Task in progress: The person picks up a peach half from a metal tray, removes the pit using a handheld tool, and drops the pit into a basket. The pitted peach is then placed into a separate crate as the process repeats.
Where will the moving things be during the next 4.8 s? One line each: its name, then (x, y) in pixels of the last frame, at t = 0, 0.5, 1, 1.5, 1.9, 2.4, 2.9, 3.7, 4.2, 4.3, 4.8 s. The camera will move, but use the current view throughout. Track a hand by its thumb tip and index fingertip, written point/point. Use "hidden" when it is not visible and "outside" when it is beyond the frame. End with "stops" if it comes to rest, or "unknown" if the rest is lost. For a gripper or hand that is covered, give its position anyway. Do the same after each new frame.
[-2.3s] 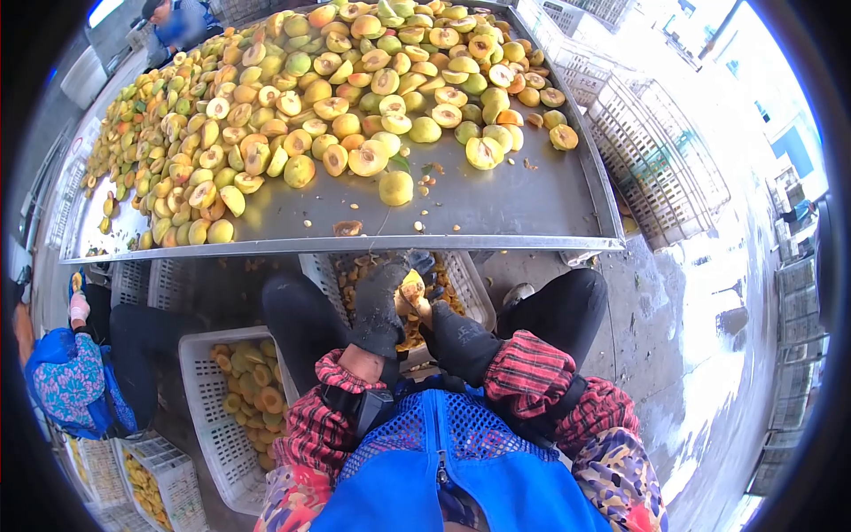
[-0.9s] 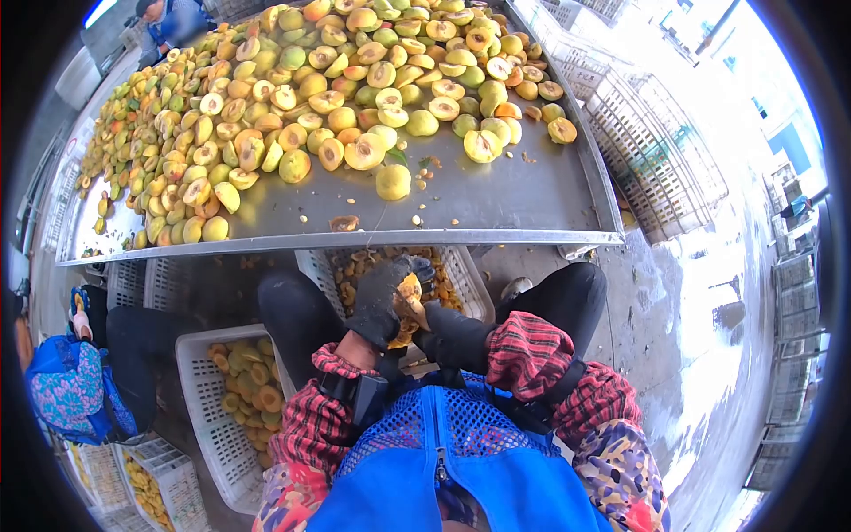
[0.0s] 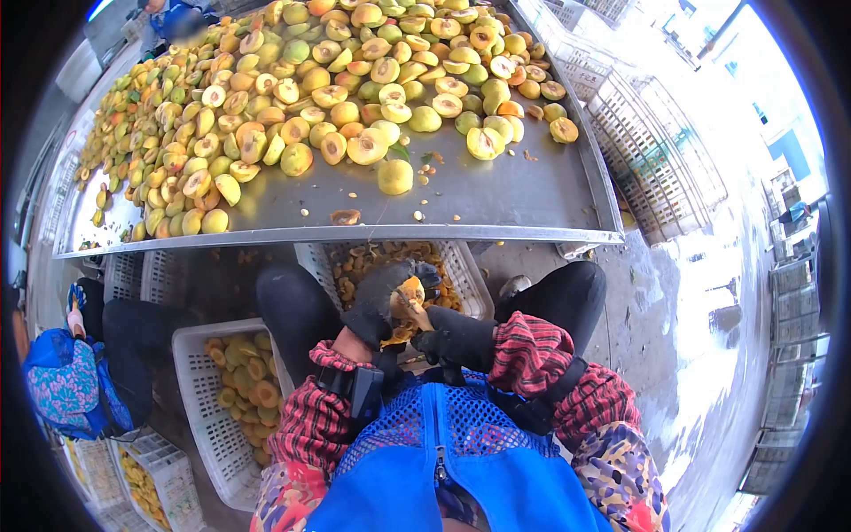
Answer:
wooden-handled pitting tool: (419, 315) (419, 318) (414, 310) (418, 315) (421, 317) (420, 320) (424, 317) (431, 279) (437, 296) (438, 299) (427, 267)
yellow peach half: (410, 293) (411, 298) (411, 284) (416, 284) (420, 285) (418, 291) (413, 291) (373, 286) (330, 290) (338, 287) (404, 294)
left hand: (419, 292)/(424, 276) (423, 292)/(434, 281) (401, 271)/(406, 263) (407, 265)/(419, 260) (409, 260)/(426, 259) (415, 278)/(419, 271) (409, 281)/(417, 268) (353, 258)/(378, 250) (310, 270)/(331, 253) (321, 269)/(346, 251) (399, 284)/(407, 261)
right hand: (421, 342)/(424, 338) (423, 342)/(427, 335) (408, 334)/(412, 341) (410, 339)/(412, 340) (415, 342)/(417, 342) (420, 352)/(416, 346) (418, 343)/(415, 338) (431, 304)/(439, 291) (436, 327)/(442, 321) (432, 320)/(437, 315) (409, 291)/(402, 288)

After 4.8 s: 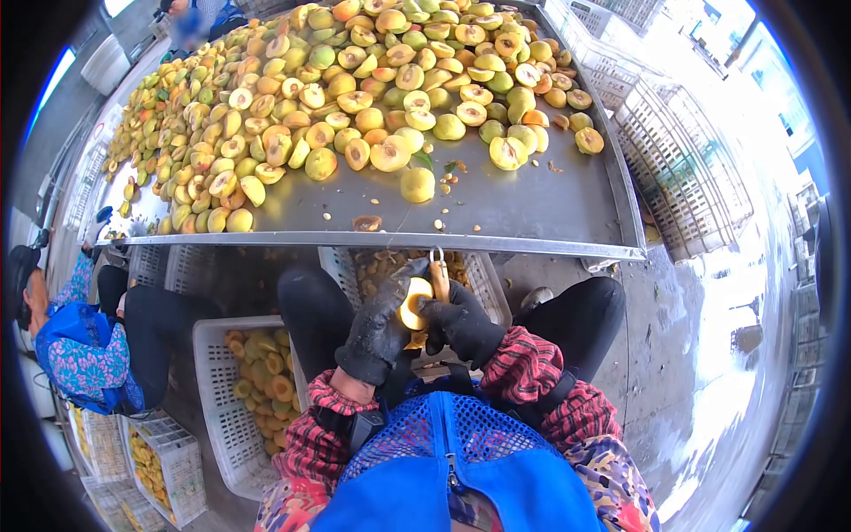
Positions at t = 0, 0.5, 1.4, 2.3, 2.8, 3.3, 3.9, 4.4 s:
wooden-handled pitting tool: (440, 278) (422, 313) (419, 324) hidden hidden (494, 250) (475, 237) (458, 264)
yellow peach half: (416, 303) (387, 281) (399, 293) hidden hidden hidden hidden hidden
orange-yellow peach half: (358, 154) (358, 154) (358, 154) (358, 154) (363, 154) (393, 199) (437, 227) (434, 249)
left hand: (411, 294)/(421, 271) (361, 253)/(397, 240) (382, 266)/(412, 259) (237, 286)/(234, 279) (365, 152)/(365, 139) (391, 203)/(396, 190) (411, 196)/(455, 187) (403, 211)/(445, 206)
right hand: (421, 301)/(415, 297) (424, 338)/(431, 326) (432, 348)/(439, 334) (451, 337)/(460, 349) (457, 328)/(462, 335) (485, 273)/(481, 270) (464, 261)/(452, 252) (462, 295)/(466, 275)

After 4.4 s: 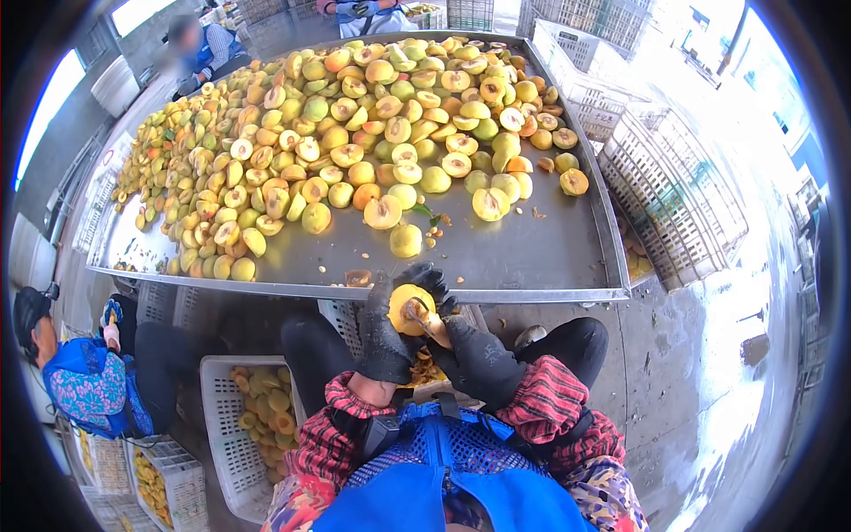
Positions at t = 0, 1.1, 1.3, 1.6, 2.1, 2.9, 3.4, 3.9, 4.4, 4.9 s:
wooden-handled pitting tool: (431, 323) (423, 341) (420, 336) (417, 339) (416, 343) (417, 353) (435, 357) (436, 357) (420, 360) (421, 357)
orange-yellow peach half: (411, 309) (409, 324) (404, 317) (409, 318) (410, 323) (412, 333) (412, 326) (395, 333) (408, 332) (413, 326)
left hand: (382, 275)/(420, 269) (418, 309)/(417, 292) (392, 290)/(407, 283) (413, 309)/(409, 294) (414, 317)/(411, 299) (406, 314)/(424, 314) (406, 307)/(419, 305) (378, 298)/(403, 292) (380, 308)/(409, 299) (384, 305)/(414, 293)
right hand: (434, 350)/(439, 332) (425, 370)/(427, 363) (418, 367)/(417, 355) (416, 367)/(417, 350) (415, 371)/(412, 366) (420, 387)/(411, 380) (436, 380)/(426, 373) (431, 382)/(428, 371) (418, 387)/(422, 370) (420, 377)/(413, 383)

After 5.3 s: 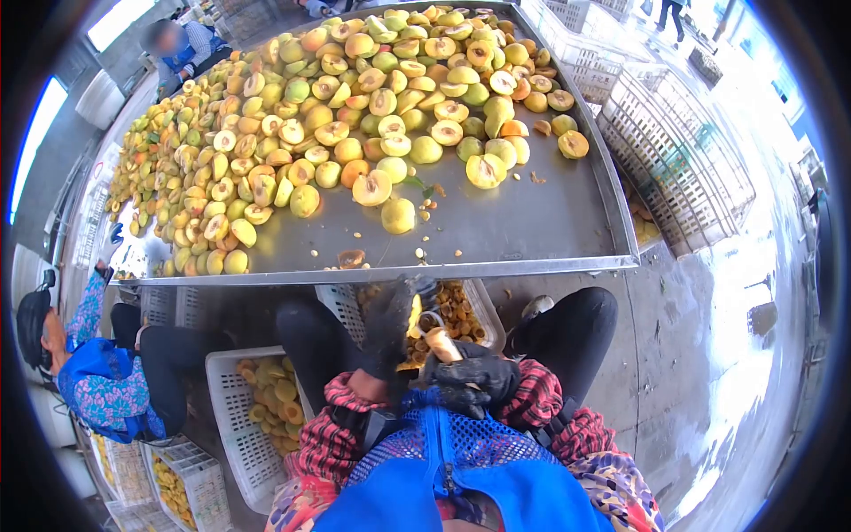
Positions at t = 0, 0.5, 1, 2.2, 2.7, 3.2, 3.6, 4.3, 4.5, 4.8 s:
wooden-handled pitting tool: (440, 343) (439, 338) (457, 323) (494, 264) (448, 296) (431, 299) (430, 303) (417, 313) stops
large yellow peach half: (372, 188) (372, 188) (379, 181) (463, 281) (409, 286) (412, 289) (413, 291) (407, 293) stops
left hand: (401, 290)/(413, 287) (265, 295)/(257, 283) (394, 189)/(367, 167) (401, 288)/(418, 264) (374, 263)/(415, 250) (384, 279)/(408, 262) (396, 280)/(405, 262) (398, 284)/(399, 264) stops
right hand: (441, 365)/(431, 370) (434, 355)/(437, 355) (448, 338)/(452, 340) (490, 283)/(459, 275) (448, 323)/(447, 305) (429, 327)/(441, 314) (432, 330)/(433, 313) (417, 347)/(415, 333) stops

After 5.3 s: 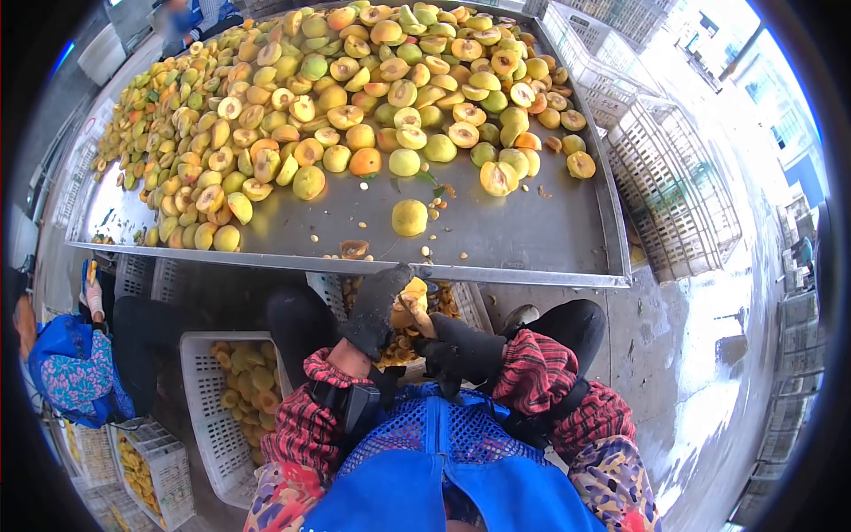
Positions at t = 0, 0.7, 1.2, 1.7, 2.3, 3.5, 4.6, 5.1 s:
wooden-handled pitting tool: (422, 321) (421, 326) (419, 331) (414, 329) (450, 335) (480, 323) (454, 279) (447, 320)
large yellow peach half: (410, 301) (413, 300) (413, 307) (410, 298) (386, 323) hidden hidden hidden
greenish-yellow peach half: (410, 217) (410, 217) (410, 217) (410, 217) (410, 217) (398, 213) (430, 306) (392, 302)
left hand: (408, 294)/(410, 272) (406, 295)/(409, 273) (414, 314)/(414, 289) (410, 299)/(394, 276) (383, 310)/(390, 296) (396, 194)/(418, 187) (431, 282)/(449, 276) (402, 292)/(413, 272)
right hand: (424, 348)/(423, 339) (420, 357)/(418, 345) (422, 361)/(424, 358) (410, 351)/(401, 352) (447, 362)/(433, 358) (481, 344)/(475, 343) (443, 310)/(447, 293) (453, 351)/(452, 328)

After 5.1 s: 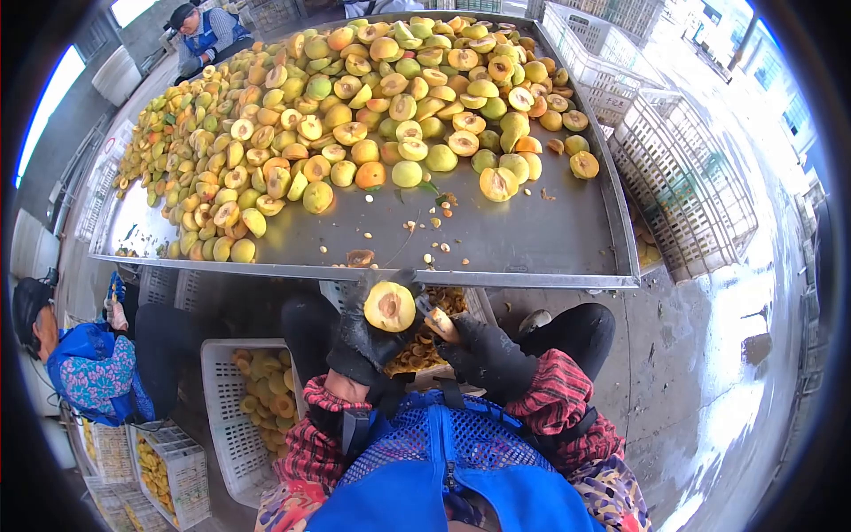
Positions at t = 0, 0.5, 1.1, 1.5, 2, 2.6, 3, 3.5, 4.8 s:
wooden-handled pitting tool: (439, 322) (422, 321) (411, 322) (407, 320) (407, 321) (398, 324) (400, 330) (398, 331) (399, 338)
left hand: (392, 294)/(404, 276) (379, 290)/(408, 282) (405, 302)/(414, 292) (402, 303)/(404, 290) (384, 286)/(396, 281) (389, 296)/(393, 291) (391, 305)/(394, 295) (392, 306)/(391, 294) (397, 314)/(394, 308)
right hand: (444, 352)/(445, 330) (425, 345)/(429, 318) (416, 347)/(402, 312) (413, 344)/(414, 323) (406, 350)/(413, 329) (398, 353)/(407, 335) (399, 357)/(402, 343) stops

